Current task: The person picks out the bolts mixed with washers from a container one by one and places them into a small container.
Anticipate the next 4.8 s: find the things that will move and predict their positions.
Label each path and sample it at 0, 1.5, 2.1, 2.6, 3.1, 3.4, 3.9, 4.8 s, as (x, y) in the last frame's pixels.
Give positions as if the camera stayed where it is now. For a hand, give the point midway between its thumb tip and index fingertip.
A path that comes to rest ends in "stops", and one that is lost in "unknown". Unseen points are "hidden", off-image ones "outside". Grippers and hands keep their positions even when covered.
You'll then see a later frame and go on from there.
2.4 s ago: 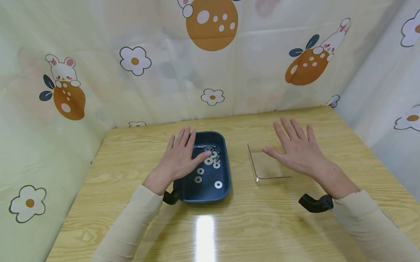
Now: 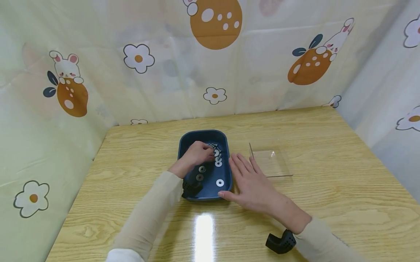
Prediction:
silver metal bolt: hidden (223, 157) (222, 157) (221, 151) (221, 146) (223, 144) (234, 142) (264, 147)
left hand: (220, 151) (229, 152) (229, 152) (227, 146) (228, 142) (230, 141) (239, 139) (269, 142)

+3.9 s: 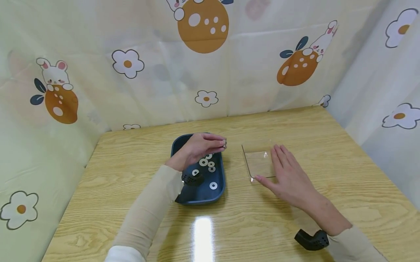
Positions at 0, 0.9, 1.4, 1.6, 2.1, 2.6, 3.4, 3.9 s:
silver metal bolt: (225, 144) (254, 148) (262, 150) (264, 153) (265, 155) (269, 164) stops
left hand: (231, 140) (260, 143) (268, 145) (270, 148) (269, 150) (268, 147) (245, 136) (226, 136)

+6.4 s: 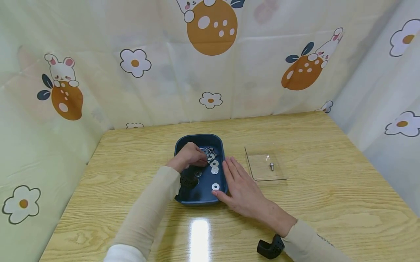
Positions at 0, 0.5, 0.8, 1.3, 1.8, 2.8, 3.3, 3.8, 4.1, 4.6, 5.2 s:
silver metal bolt: (208, 162) (216, 162) (217, 161) (218, 160) (220, 159) (218, 152) (223, 149) (235, 150) (242, 151) (253, 154) (261, 157)
left hand: (214, 156) (222, 155) (223, 155) (225, 155) (226, 155) (225, 149) (230, 147) (241, 145) (249, 145) (259, 148) (267, 152)

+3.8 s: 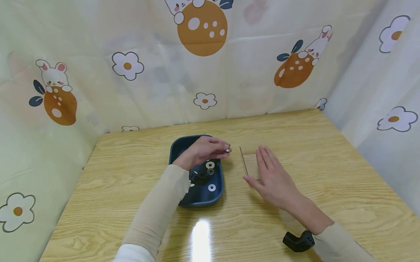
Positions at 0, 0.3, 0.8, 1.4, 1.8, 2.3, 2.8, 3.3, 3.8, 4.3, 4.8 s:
silver metal bolt: (228, 150) (236, 151) (246, 153) (254, 156) (262, 157) (264, 158) (260, 176) stops
left hand: (235, 145) (243, 145) (254, 147) (261, 151) (268, 152) (268, 154) (263, 150) (251, 143) (233, 140) (215, 139) (206, 144)
right hand: (257, 162) (266, 161) unknown

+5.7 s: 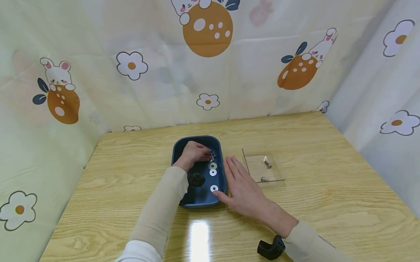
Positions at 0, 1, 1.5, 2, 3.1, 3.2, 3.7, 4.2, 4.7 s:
silver metal bolt: (212, 157) (216, 157) (218, 159) (219, 160) (220, 152) (221, 151) (232, 149) (247, 164) (240, 171)
left hand: (217, 149) (223, 151) (223, 153) (227, 155) (229, 146) (230, 146) (240, 144) (253, 142) (253, 143)

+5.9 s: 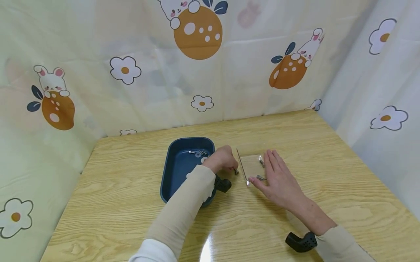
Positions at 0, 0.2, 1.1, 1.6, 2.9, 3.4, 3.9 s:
silver metal bolt: (236, 171) (238, 172) (241, 169) (242, 168) (240, 152) (249, 155) (258, 167)
left hand: (240, 167) (242, 167) (246, 165) (247, 165) (249, 145) (257, 148) (259, 151)

